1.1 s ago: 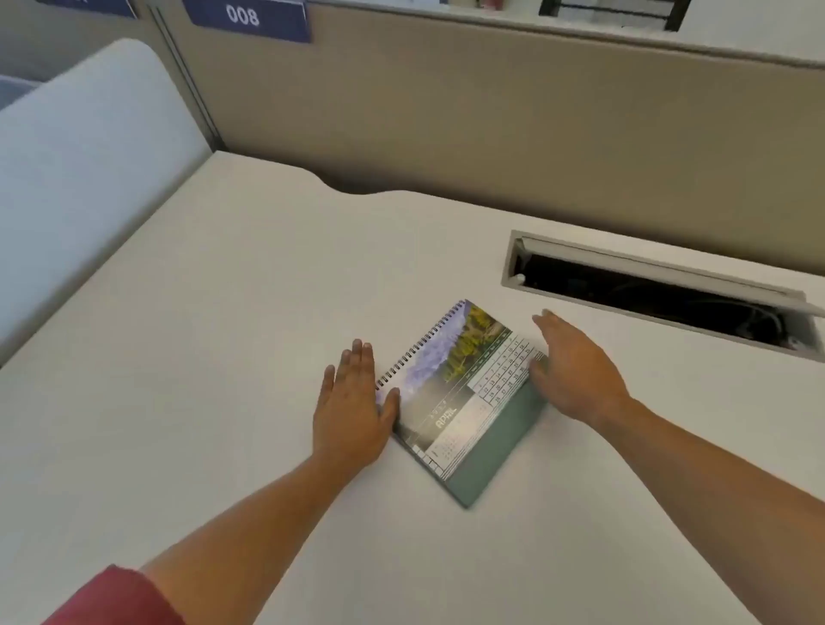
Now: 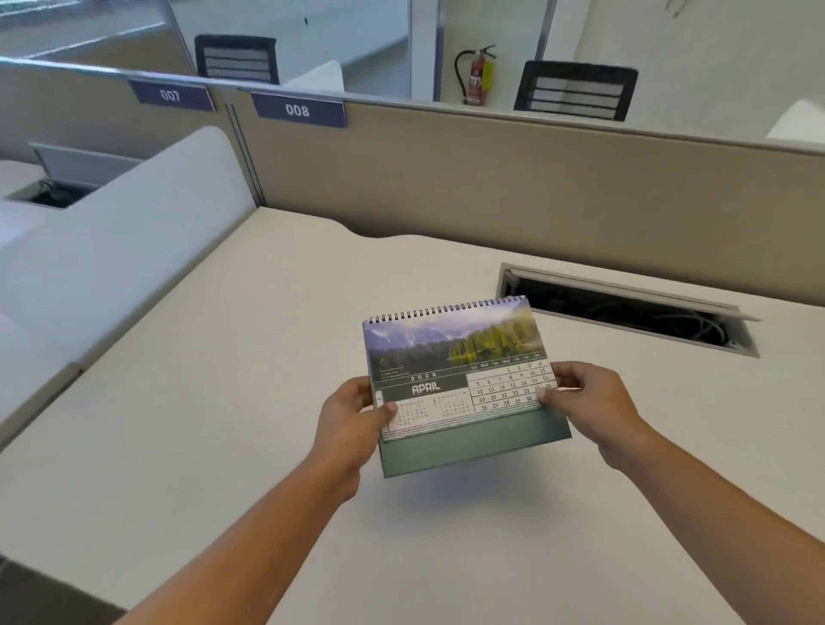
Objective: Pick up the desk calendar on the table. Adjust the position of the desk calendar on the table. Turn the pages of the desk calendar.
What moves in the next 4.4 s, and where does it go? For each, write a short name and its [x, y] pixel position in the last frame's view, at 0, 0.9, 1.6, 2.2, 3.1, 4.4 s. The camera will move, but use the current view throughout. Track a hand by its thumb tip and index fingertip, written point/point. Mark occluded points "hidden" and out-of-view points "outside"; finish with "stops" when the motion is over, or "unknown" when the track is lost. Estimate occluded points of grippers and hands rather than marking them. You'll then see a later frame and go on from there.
spiral-bound desk calendar: [462, 384] [416, 323] [436, 282] [438, 284] [446, 285] [429, 291]
left hand: [388, 407]/[387, 388] [355, 297]/[366, 288] [388, 295]/[375, 285] [389, 320]/[376, 306] [378, 301]/[393, 307] [354, 300]/[391, 322]
right hand: [538, 393]/[535, 373] [479, 311]/[480, 303] [484, 283]/[496, 267] [496, 298]/[500, 291] [561, 285]/[537, 285] [587, 215]/[502, 228]

